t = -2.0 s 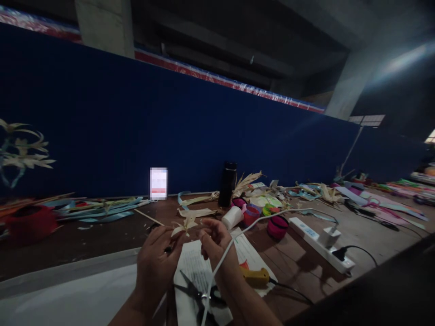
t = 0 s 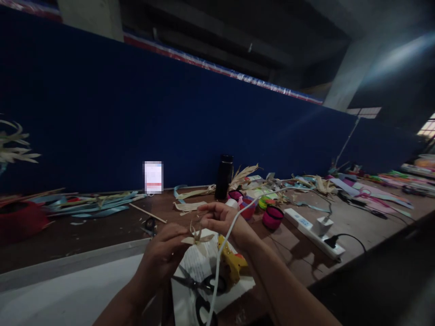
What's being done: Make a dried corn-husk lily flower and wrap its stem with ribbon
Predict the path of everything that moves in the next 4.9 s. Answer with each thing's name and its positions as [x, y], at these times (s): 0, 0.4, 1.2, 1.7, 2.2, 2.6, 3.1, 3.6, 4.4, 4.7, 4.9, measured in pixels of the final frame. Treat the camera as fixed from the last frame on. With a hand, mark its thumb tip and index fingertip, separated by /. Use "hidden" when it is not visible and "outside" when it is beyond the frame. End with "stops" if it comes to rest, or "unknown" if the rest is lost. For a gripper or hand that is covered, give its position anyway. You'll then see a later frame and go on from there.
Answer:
cream corn-husk lily flower: [196, 239] [193, 234] [193, 239] [195, 239] [195, 241] [193, 241] [187, 233] [183, 224] [185, 227] [188, 224] [190, 224]
left hand: [189, 243]/[196, 242] [185, 238]/[191, 240] [180, 249]/[189, 241] [183, 249]/[191, 242] [183, 252]/[192, 243] [184, 252]/[190, 244] [179, 237]/[184, 237] [184, 229]/[184, 229] [185, 236]/[190, 226] [189, 232]/[191, 231] [189, 234]/[192, 231]
right hand: [202, 223]/[200, 209] [207, 217]/[204, 208] [216, 233]/[210, 228] [209, 234]/[208, 226] [208, 231]/[207, 222] [207, 230]/[206, 222] [212, 229]/[211, 218] unknown

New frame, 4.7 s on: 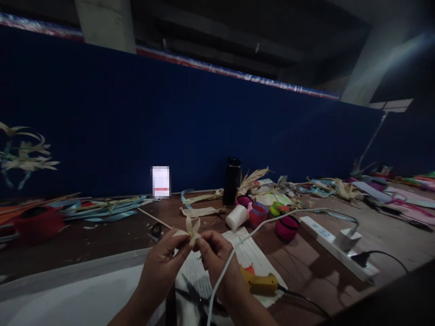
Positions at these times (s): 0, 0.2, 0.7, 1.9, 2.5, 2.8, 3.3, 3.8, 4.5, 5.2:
cream corn-husk lily flower: [192, 235] [194, 235] [195, 240] [196, 247] [200, 236] [204, 235] [201, 242] [209, 239] [205, 243] [199, 246]
left hand: [193, 244]/[196, 242] [193, 246]/[197, 242] [195, 249]/[195, 251] [191, 251]/[193, 254] [192, 253]/[198, 246] [189, 254]/[186, 244] [187, 257]/[193, 249] [193, 265]/[204, 261] [190, 266]/[193, 256] [189, 257]/[196, 253]
right hand: [198, 237]/[197, 246] [198, 238]/[198, 247] [200, 240]/[199, 251] [199, 250]/[196, 243] [203, 244]/[201, 239] [206, 242]/[205, 242] [202, 249]/[201, 250] [209, 245]/[208, 248] [208, 248]/[207, 246] [206, 255]/[203, 250]

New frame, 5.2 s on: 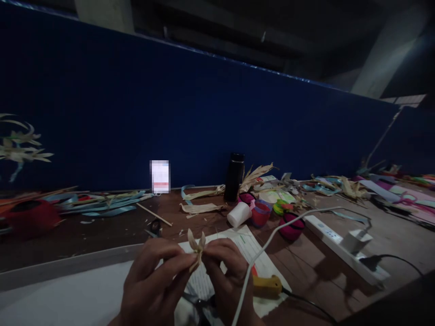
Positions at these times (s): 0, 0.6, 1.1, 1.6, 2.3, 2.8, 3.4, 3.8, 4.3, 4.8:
cream corn-husk lily flower: [198, 248] [195, 248] [192, 258] [197, 259] [193, 270] [195, 263] [216, 234] [213, 238] [209, 242] [204, 252]
left hand: [187, 260]/[195, 257] [187, 263]/[196, 256] [178, 241]/[180, 245] [184, 242]/[175, 259] [187, 248]/[185, 262] [189, 251]/[180, 266] [196, 246]/[196, 241] [198, 253]/[199, 247] [198, 252]/[200, 245] [200, 263]/[202, 246]
right hand: [205, 257]/[202, 253] [205, 262]/[199, 256] [201, 261]/[197, 259] [200, 263]/[198, 263] [193, 271]/[194, 273] [193, 271]/[194, 272] [218, 245]/[215, 243] [216, 247]/[215, 249] [210, 253]/[212, 253] [212, 257]/[210, 260]

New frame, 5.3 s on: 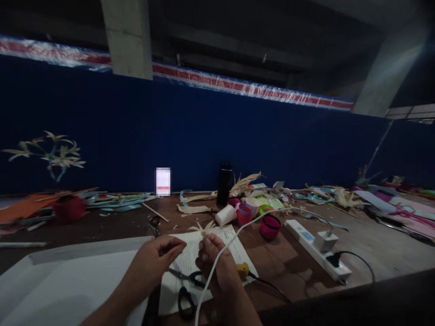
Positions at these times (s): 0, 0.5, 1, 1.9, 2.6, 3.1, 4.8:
cream corn-husk lily flower: [203, 231] [190, 260] [185, 270] [178, 283] [177, 283] [168, 281] [173, 268]
left hand: [184, 242]/[185, 243] [190, 269]/[187, 264] [184, 278]/[181, 278] [170, 289]/[175, 289] [165, 286]/[169, 287] [156, 288]/[160, 283] [162, 275]/[164, 274]
right hand: [206, 239]/[207, 242] [198, 264]/[197, 264] [190, 272]/[192, 270] [205, 278]/[203, 270] outside [192, 306]/[189, 289] unknown

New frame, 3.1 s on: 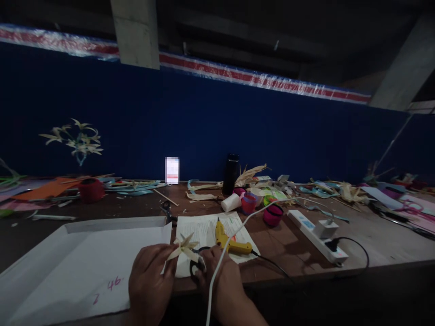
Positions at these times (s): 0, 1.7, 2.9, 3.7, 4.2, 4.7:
cream corn-husk lily flower: [184, 248] [187, 239] [178, 244] stops
black-handled scissors: [194, 256] hidden [218, 281] [216, 281] [214, 283] [211, 292]
left hand: [173, 253]/[177, 248] [177, 244]/[180, 243] [175, 244]/[173, 246] [174, 250]/[176, 248] stops

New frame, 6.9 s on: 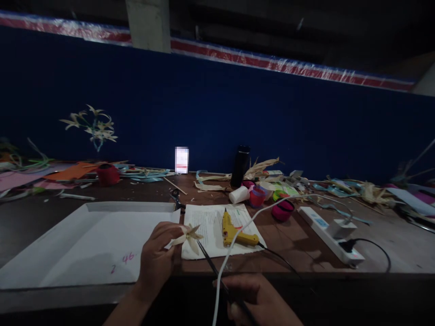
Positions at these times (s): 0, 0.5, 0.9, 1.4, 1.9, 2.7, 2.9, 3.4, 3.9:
right hand: [227, 315]/[214, 291] [232, 313]/[213, 290] [230, 313]/[213, 292] [227, 319]/[213, 294] [221, 311]/[213, 287] [221, 310]/[212, 288] [220, 310]/[211, 288] [218, 309]/[211, 288] [217, 312]/[210, 291]

